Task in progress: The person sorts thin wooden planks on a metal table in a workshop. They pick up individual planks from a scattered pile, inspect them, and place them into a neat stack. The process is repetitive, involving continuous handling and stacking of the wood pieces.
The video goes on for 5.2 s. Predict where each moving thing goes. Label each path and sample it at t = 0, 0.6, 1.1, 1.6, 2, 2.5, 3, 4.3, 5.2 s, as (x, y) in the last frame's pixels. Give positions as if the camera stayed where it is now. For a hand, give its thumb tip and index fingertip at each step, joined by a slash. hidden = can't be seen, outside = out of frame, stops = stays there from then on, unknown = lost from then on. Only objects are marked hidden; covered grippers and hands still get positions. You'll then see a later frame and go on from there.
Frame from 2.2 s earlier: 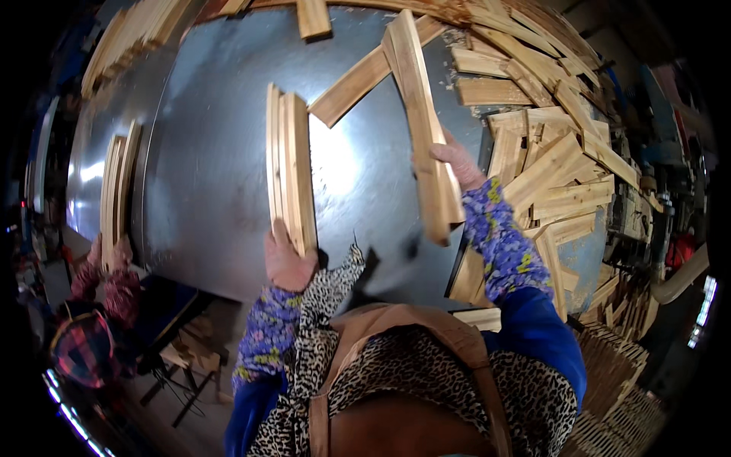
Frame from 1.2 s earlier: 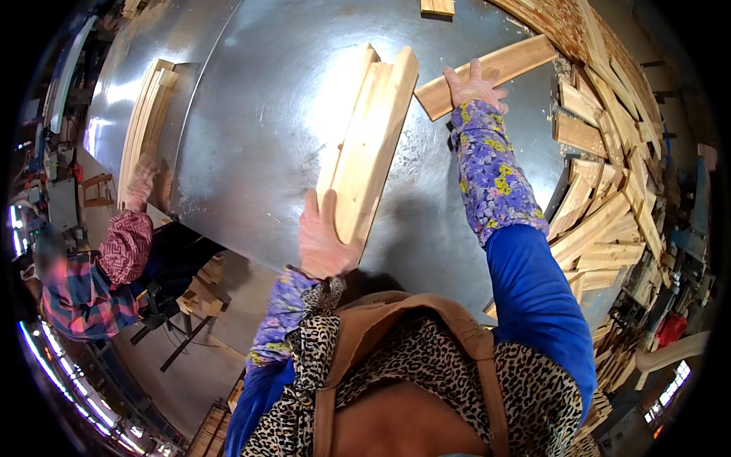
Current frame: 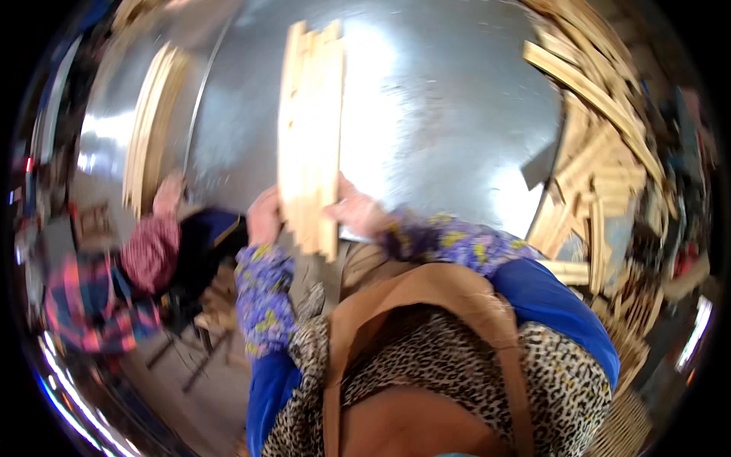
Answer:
bundle of pale wooden planks: (311, 137) (280, 96) (137, 99) (137, 99) (137, 99) (137, 99) (137, 99) (137, 99) hidden
stack of pale wooden planks: hidden hidden (476, 176) (479, 198) (470, 112) (394, 115) (423, 104) (365, 133) (380, 98)
thin wooden plank: hidden (603, 242) (603, 242) (611, 251) (590, 164) (408, 117) hidden hidden hidden
thin wooden plank: hidden (472, 73) (472, 73) (472, 73) (472, 73) (469, 59) (432, 101) hidden hidden
thin wooden plank: hidden hidden hidden hidden (571, 100) (571, 100) (559, 103) outside hidden
thin wooden plank: hidden hidden hidden hidden hidden hidden hidden (538, 93) (489, 133)
left hand: (282, 192)/(292, 188) (246, 134)/(286, 138) (473, 176)/(460, 168) (400, 187)/(408, 173) (431, 150)/(429, 166) (383, 136)/(402, 149) (419, 140)/(425, 151) (369, 200)/(341, 186) (373, 180)/(346, 162)
right hand: (323, 210)/(323, 177) (536, 155)/(563, 143) (498, 204)/(494, 197) (594, 243)/(600, 246) (569, 162)/(577, 153) (468, 118)/(494, 97) (543, 101)/(540, 106) outside (495, 120)/(481, 118)

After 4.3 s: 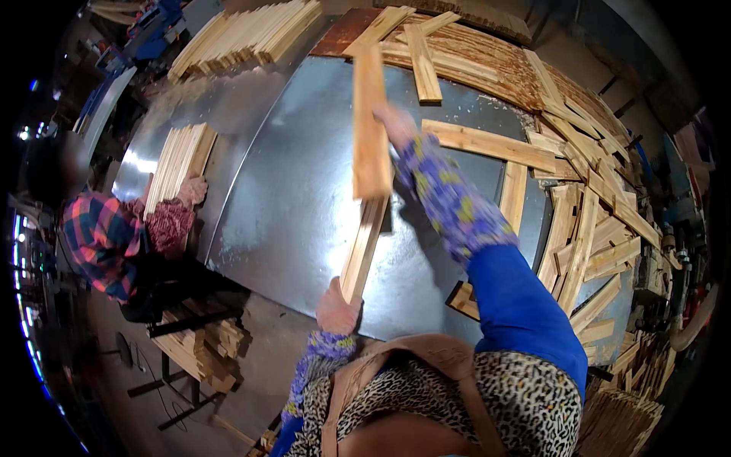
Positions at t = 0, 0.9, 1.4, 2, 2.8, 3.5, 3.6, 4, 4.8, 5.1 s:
stack of pale wooden planks: (363, 240) (378, 211) (383, 216) (375, 208) (358, 203) (357, 214) (362, 213) (339, 254) (341, 226) (339, 214)
thin wooden plank: (465, 299) (465, 299) (465, 299) (412, 197) hidden hidden hidden hidden hidden hidden
thin wooden plank: (513, 200) (463, 242) hidden hidden hidden hidden hidden hidden hidden hidden
thin wooden plank: hidden (589, 311) (589, 311) (589, 311) (594, 314) (399, 223) (393, 237) (376, 256) hidden hidden
thin wooden plank: hidden hidden hidden hidden (417, 149) (417, 149) (417, 149) (399, 158) (353, 230) hidden
thin wooden plank: hidden hidden hidden hidden hidden hidden hidden hidden (473, 162) (419, 158)
left hand: (359, 295)/(339, 280) (364, 278)/(346, 262) (370, 286)/(344, 256) (368, 279)/(334, 243) (348, 271)/(316, 239) (354, 301)/(325, 268) (357, 304)/(330, 272) (330, 336)/(303, 312) (341, 312)/(308, 281) (333, 296)/(305, 264)
right hand: (373, 113)/(376, 109) (478, 230)/(467, 229) (430, 319)/(440, 282) (393, 212)/(397, 230) (574, 316)/(574, 316) (396, 228)/(400, 219) (426, 173)/(435, 166) (407, 114)/(423, 108) (438, 189)/(433, 173) (450, 201)/(458, 177)

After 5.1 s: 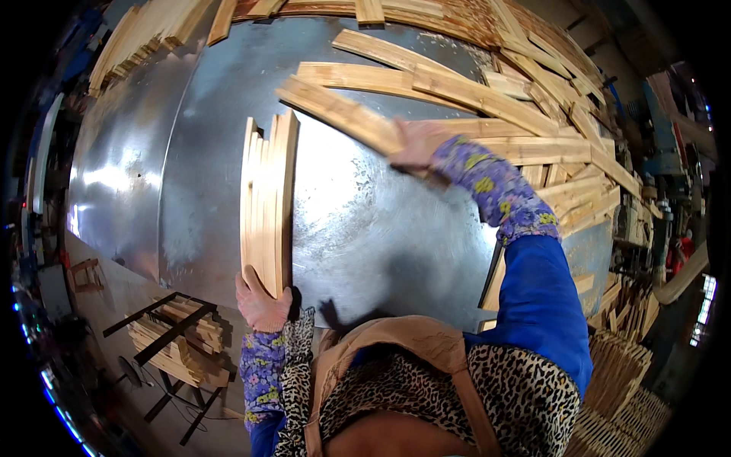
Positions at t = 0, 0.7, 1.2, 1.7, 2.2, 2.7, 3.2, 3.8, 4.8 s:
stack of pale wooden planks: (268, 200) (271, 188) (276, 198) (246, 212) (241, 214) (216, 215) (216, 226) (226, 222) (206, 221)
thin wooden plank: (531, 151) (440, 169) (289, 191) hidden hidden hidden hidden hidden hidden
thin wooden plank: hidden (436, 138) (436, 138) (344, 120) (234, 229) (179, 224) hidden hidden hidden
thin wooden plank: hidden hidden hidden hidden hidden (285, 98) (285, 98) (223, 176) (194, 238)
left hand: (284, 291)/(246, 267) (294, 276)/(244, 253) (303, 280)/(256, 247) (222, 276)/(218, 237) (201, 265)/(230, 252) (176, 235)/(193, 219) (172, 247)/(181, 242) (227, 310)/(233, 307) (210, 307)/(221, 300)
right hand: (393, 163)/(401, 131) (455, 155)/(454, 156) (413, 173)/(404, 143) (395, 146)/(400, 113) (265, 183)/(271, 188) (217, 196)/(238, 193) (247, 146)/(260, 119) (255, 219)/(279, 180) (217, 255)/(238, 222)

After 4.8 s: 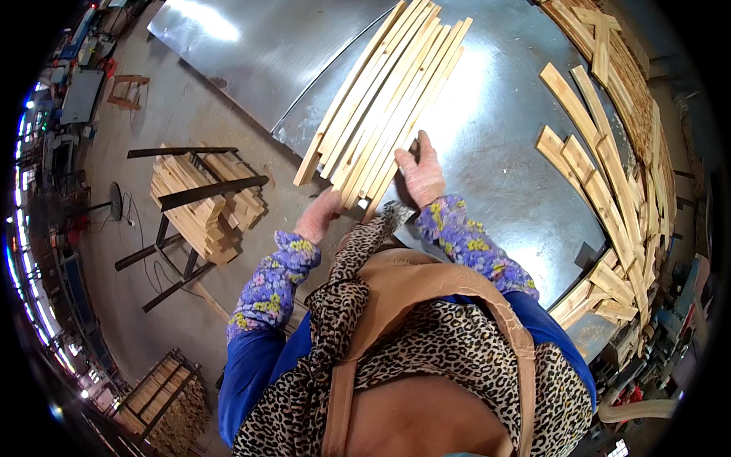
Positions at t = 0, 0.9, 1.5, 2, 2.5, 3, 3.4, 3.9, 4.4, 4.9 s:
stack of pale wooden planks: (383, 109) (403, 63) (388, 96) (393, 90) (382, 99) (373, 98) (361, 98) (378, 79) (378, 79) (390, 74)
thin wooden plank: hidden (455, 128) (363, 48) (386, 51) (361, 55) (301, 55) (343, 55) (345, 64) hidden hidden
thin wooden plank: hidden hidden (487, 94) (487, 94) (487, 94) (487, 94) (487, 94) (459, 61) (447, 95) hidden
thin wooden plank: hidden hidden hidden hidden hidden (578, 23) (578, 23) outside (536, 93) (440, 96)
left hand: (337, 195)/(348, 194) (439, 123)/(482, 108) (372, 85)/(332, 67) (379, 93)/(336, 87) (349, 74)/(342, 77) (278, 75)/(274, 69) (320, 72)/(314, 65) (464, 144)/(460, 106) (431, 145)/(436, 121) (375, 150)/(376, 115)
right hand: (394, 152)/(421, 135) (410, 137)/(428, 104) (386, 143)/(397, 125) (379, 147)/(397, 124) (383, 144)/(391, 124) (379, 147)/(396, 126) (405, 129)/(410, 118) (506, 69)/(525, 57) (481, 156)/(475, 153) (556, 211)/(551, 211)

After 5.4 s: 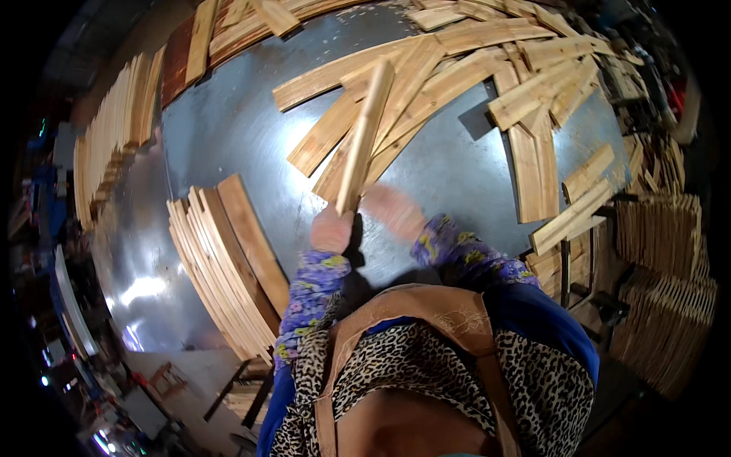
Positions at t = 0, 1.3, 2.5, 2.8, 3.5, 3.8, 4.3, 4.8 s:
thin wooden plank: hidden (403, 151) (253, 236) (252, 249) hidden hidden hidden hidden
thin wooden plank: hidden (426, 105) (308, 171) (256, 241) hidden hidden hidden hidden
thin wooden plank: hidden hidden hidden (309, 147) (298, 197) (261, 220) (247, 258) (231, 291)
thin wooden plank: hidden hidden (351, 239) (351, 239) (338, 204) hidden hidden hidden
left hand: (354, 215)/(339, 210) (293, 177)/(268, 162) (285, 293)/(279, 297) (294, 306)/(267, 294) (321, 258)/(322, 253) (290, 276)/(288, 262) (218, 302)/(194, 287) (237, 324)/(204, 299)
right hand: (364, 204)/(364, 181) (432, 128)/(431, 139) (301, 169)/(316, 149) (280, 268)/(282, 239) (350, 217)/(358, 182) (284, 251)/(280, 245) (263, 284)/(258, 256) (306, 215)/(306, 182)

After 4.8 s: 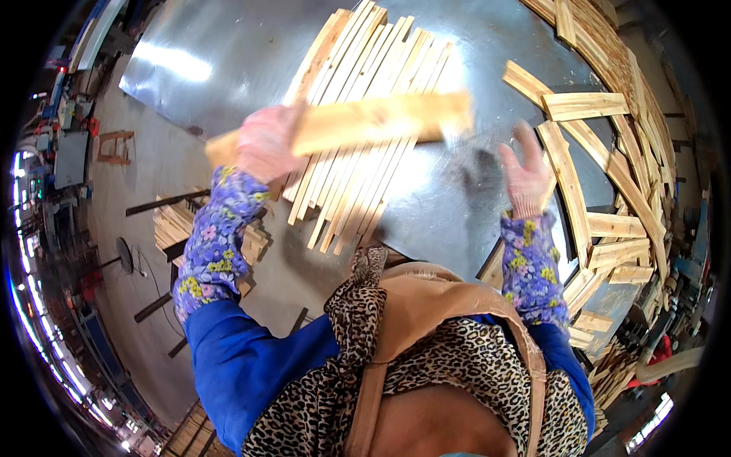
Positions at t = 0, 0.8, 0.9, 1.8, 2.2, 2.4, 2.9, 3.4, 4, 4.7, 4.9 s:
thin wooden plank: (559, 203) (559, 203) (491, 151) (426, 128) (424, 115) (432, 108) hidden hidden hidden hidden hidden
wooden plank with split end: hidden (559, 178) (561, 173) (513, 150) (513, 150) (513, 150) (513, 150) (513, 150) (513, 150) (504, 132) (505, 132)
thin wooden plank: hidden (584, 104) (584, 104) (571, 84) hidden hidden hidden hidden hidden hidden hidden
thin wooden plank: hidden hidden hidden (656, 149) (656, 149) (614, 159) (627, 171) (605, 173) (664, 208) (567, 53) outside
thin wooden plank: hidden hidden hidden hidden (622, 249) (622, 249) (622, 249) (601, 251) (466, 150) hidden hidden
left hand: (309, 159)/(302, 103) (430, 159)/(417, 126) (455, 190)/(459, 146) (406, 193)/(391, 184) (389, 191)/(384, 151) (405, 179)/(404, 141) (487, 166)/(496, 132) (480, 153)/(490, 119) (482, 174)/(473, 143) (445, 61)/(449, 58) outside
right hand: (496, 153)/(514, 133) (516, 189)/(531, 171) (562, 199)/(582, 186) (575, 78)/(569, 79) (499, 145)/(502, 135) (579, 152)/(584, 159) (588, 215)/(602, 224) (566, 264)/(572, 251) (423, 210)/(431, 184) (520, 184)/(541, 165) (525, 188)/(543, 166)

